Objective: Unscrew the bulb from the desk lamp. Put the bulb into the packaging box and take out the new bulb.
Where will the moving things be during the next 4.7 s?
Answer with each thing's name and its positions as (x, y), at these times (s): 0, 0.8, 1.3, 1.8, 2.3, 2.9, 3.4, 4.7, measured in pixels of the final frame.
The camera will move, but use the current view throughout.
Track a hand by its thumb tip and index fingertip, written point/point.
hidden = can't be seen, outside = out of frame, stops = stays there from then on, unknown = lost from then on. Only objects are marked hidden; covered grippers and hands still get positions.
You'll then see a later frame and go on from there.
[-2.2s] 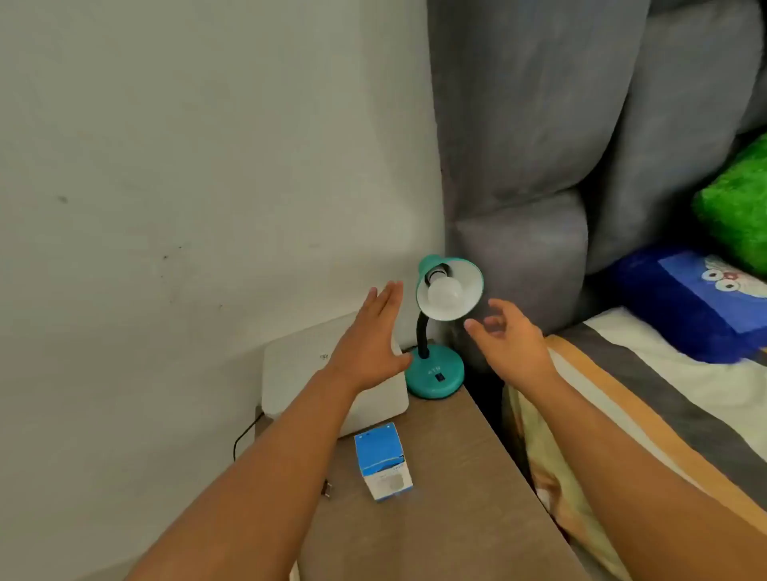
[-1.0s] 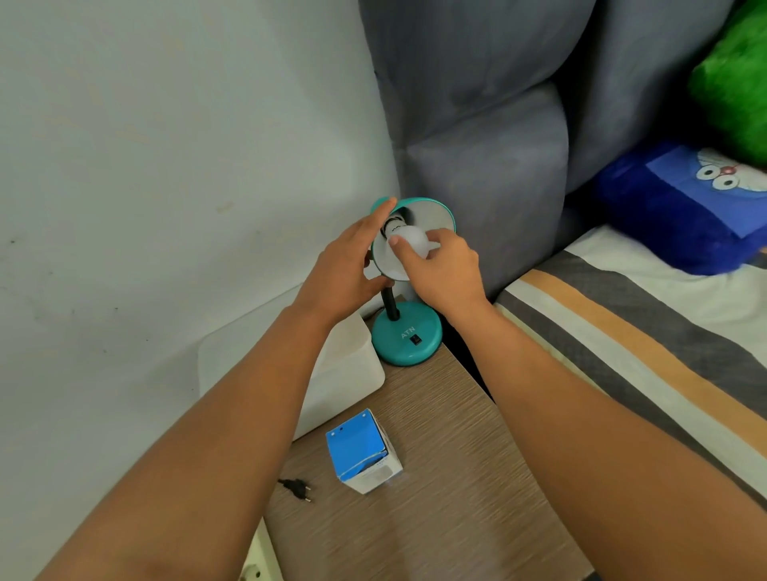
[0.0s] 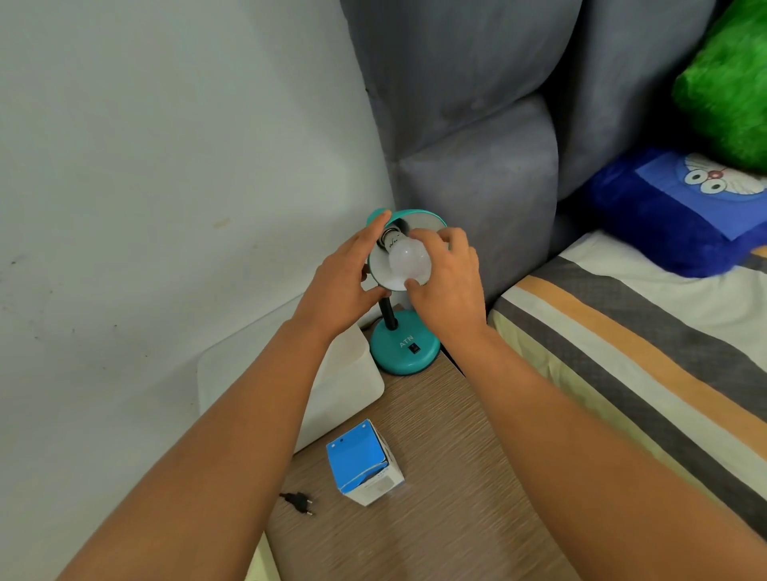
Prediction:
small white light bulb: (407, 255) (405, 253) (407, 255) (406, 257) (413, 256) (412, 260) (441, 290) (454, 386)
left hand: (400, 283)/(385, 213) (402, 282)/(385, 212) (402, 282)/(387, 213) (403, 281)/(388, 212) (407, 281)/(391, 213) (405, 281)/(391, 213) (397, 289)/(388, 210) (453, 414)/(422, 388)
right hand: (409, 281)/(416, 232) (396, 260)/(430, 256) (397, 256)/(428, 256) (397, 264)/(428, 250) (399, 275)/(432, 245) (398, 281)/(420, 244) (424, 311)/(449, 274) (448, 393)/(464, 367)

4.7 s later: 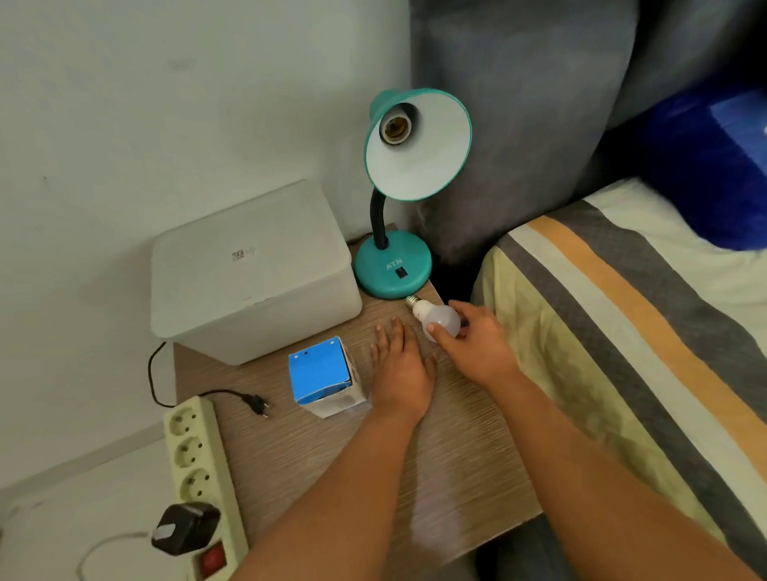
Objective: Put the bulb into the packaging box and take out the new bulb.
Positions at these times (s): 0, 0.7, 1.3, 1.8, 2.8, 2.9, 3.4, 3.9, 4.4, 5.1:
small white light bulb: (437, 319) (421, 333) (428, 330) stops
larger white light bulb: hidden hidden hidden (323, 374) (316, 357) (318, 345) (382, 318) (395, 332) (414, 326) (435, 173)
left hand: (428, 347)/(402, 316) (387, 440)/(380, 406) (336, 408)/(275, 346) (336, 402)/(291, 339) (336, 407)/(280, 333) (335, 407)/(289, 336) (335, 404)/(300, 354) (324, 390)/(300, 355) (325, 380)/(304, 353) (385, 243)/(350, 136)
right hand: (428, 326)/(451, 302) (390, 363)/(403, 317) (324, 373)/(319, 352) (302, 304)/(321, 311) (305, 363)/(328, 328) (312, 346)/(333, 321) (380, 310)/(398, 291) (396, 326)/(410, 306) (427, 318)/(433, 290) (408, 189)/(466, 165)

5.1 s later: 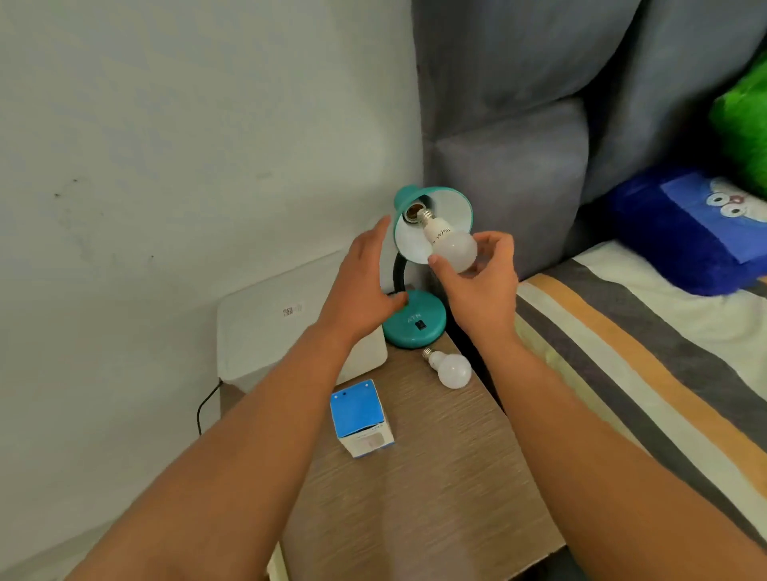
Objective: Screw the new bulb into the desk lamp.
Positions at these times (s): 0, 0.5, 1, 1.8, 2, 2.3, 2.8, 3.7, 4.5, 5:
larger white light bulb: (448, 243) (438, 229) (429, 231) stops
left hand: (410, 297)/(383, 219) (420, 265)/(412, 188) (423, 260)/(413, 191) stops
right hand: (429, 256)/(470, 237) (415, 238)/(446, 212) (419, 237)/(453, 211) (425, 226)/(448, 236) (428, 228)/(454, 217) (417, 236)/(443, 218) (432, 225)/(449, 223) (418, 250)/(451, 221) (426, 232)/(455, 240) (424, 232)/(453, 236)

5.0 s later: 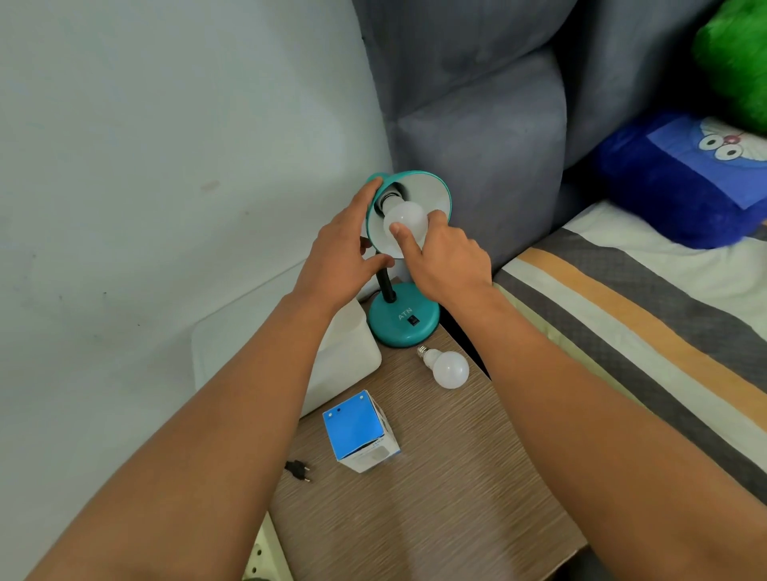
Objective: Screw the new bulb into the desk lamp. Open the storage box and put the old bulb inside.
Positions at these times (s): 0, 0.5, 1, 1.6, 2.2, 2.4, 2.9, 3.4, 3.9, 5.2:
white storage box lid: (262, 322) (262, 322) (264, 331) (265, 328) (283, 428) (348, 504) (436, 577) (423, 548) stops
left hand: (401, 252)/(378, 179) (315, 315)/(280, 263) (254, 394)/(210, 373) (251, 396)/(210, 363) (261, 565)/(175, 482) outside outside outside outside/(305, 564) (250, 386)/(205, 372)
right hand: (397, 225)/(431, 224) (373, 280)/(380, 273) (315, 350)/(345, 274) (322, 349)/(344, 274) (374, 475)/(390, 339) (453, 562)/(455, 400) outside/(514, 502) outside/(503, 486) (463, 550)/(468, 461) (365, 318)/(364, 293)

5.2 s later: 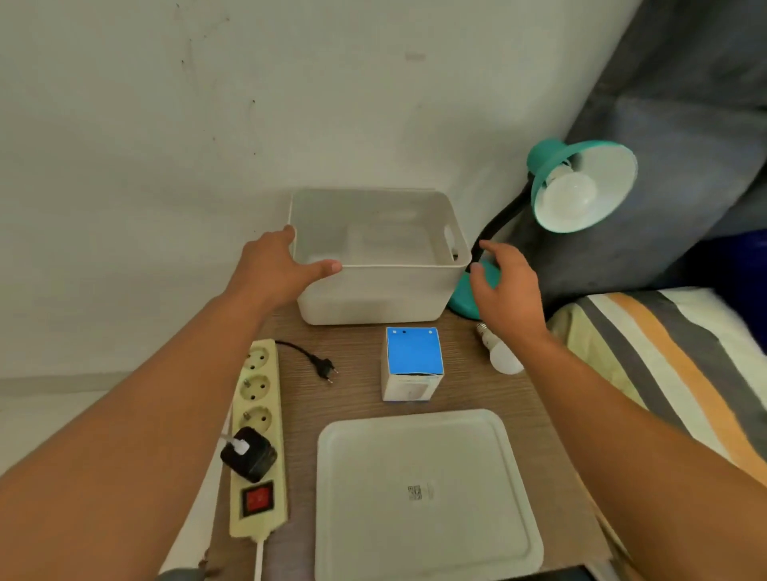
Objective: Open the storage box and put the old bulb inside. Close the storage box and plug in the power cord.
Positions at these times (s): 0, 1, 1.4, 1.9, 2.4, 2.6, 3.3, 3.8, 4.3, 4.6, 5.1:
small white light bulb: (502, 352) (481, 247) (415, 224) (424, 229) (434, 248) (434, 248) (434, 248) (434, 248) hidden hidden hidden
white storage box lid: (423, 494) (423, 494) (423, 494) (423, 494) (423, 494) (426, 494) (426, 498) (444, 399) (387, 234) (372, 220) (377, 225)
left hand: (342, 264)/(296, 232) (342, 261)/(291, 224) (340, 259)/(295, 225) (340, 259)/(289, 224) (374, 457)/(338, 408) (392, 566)/(326, 471) outside/(323, 504) (396, 512)/(312, 402) (345, 308)/(285, 238) (338, 270)/(294, 219) (339, 272)/(294, 218)
right hand: (475, 263)/(483, 242) (458, 260)/(476, 222) (401, 233)/(410, 213) (410, 226)/(430, 208) (478, 409)/(502, 367) (471, 537)/(508, 442) outside/(521, 476) (501, 504)/(559, 383) (431, 298)/(478, 215) (407, 267)/(454, 204) (419, 266)/(453, 218)

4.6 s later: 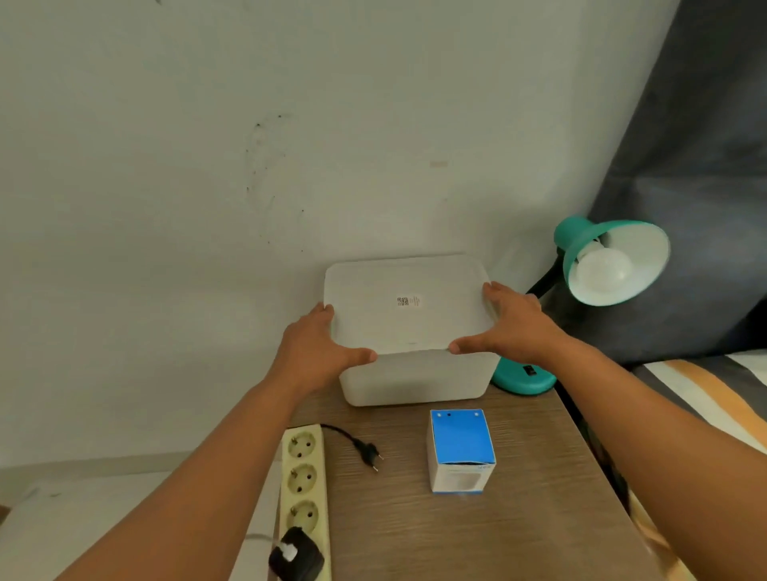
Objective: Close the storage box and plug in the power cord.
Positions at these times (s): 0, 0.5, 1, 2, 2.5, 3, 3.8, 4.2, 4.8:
black power plug with cord: (368, 453) (368, 453) (368, 453) (368, 453) (365, 449) (368, 446) (324, 415) (316, 426) (313, 432)
left hand: (380, 354)/(337, 306) (381, 356)/(337, 305) (386, 351)/(341, 302) (280, 425)/(266, 404) outside/(231, 571) outside/(275, 523) (337, 574)/(290, 520) stops
right hand: (447, 348)/(487, 282) (458, 348)/(487, 295) (464, 349)/(488, 288) (411, 374)/(414, 339) (356, 459)/(353, 429) (361, 460)/(368, 448) (317, 424)/(311, 408) (318, 429)/(306, 429) (316, 432)/(307, 433)

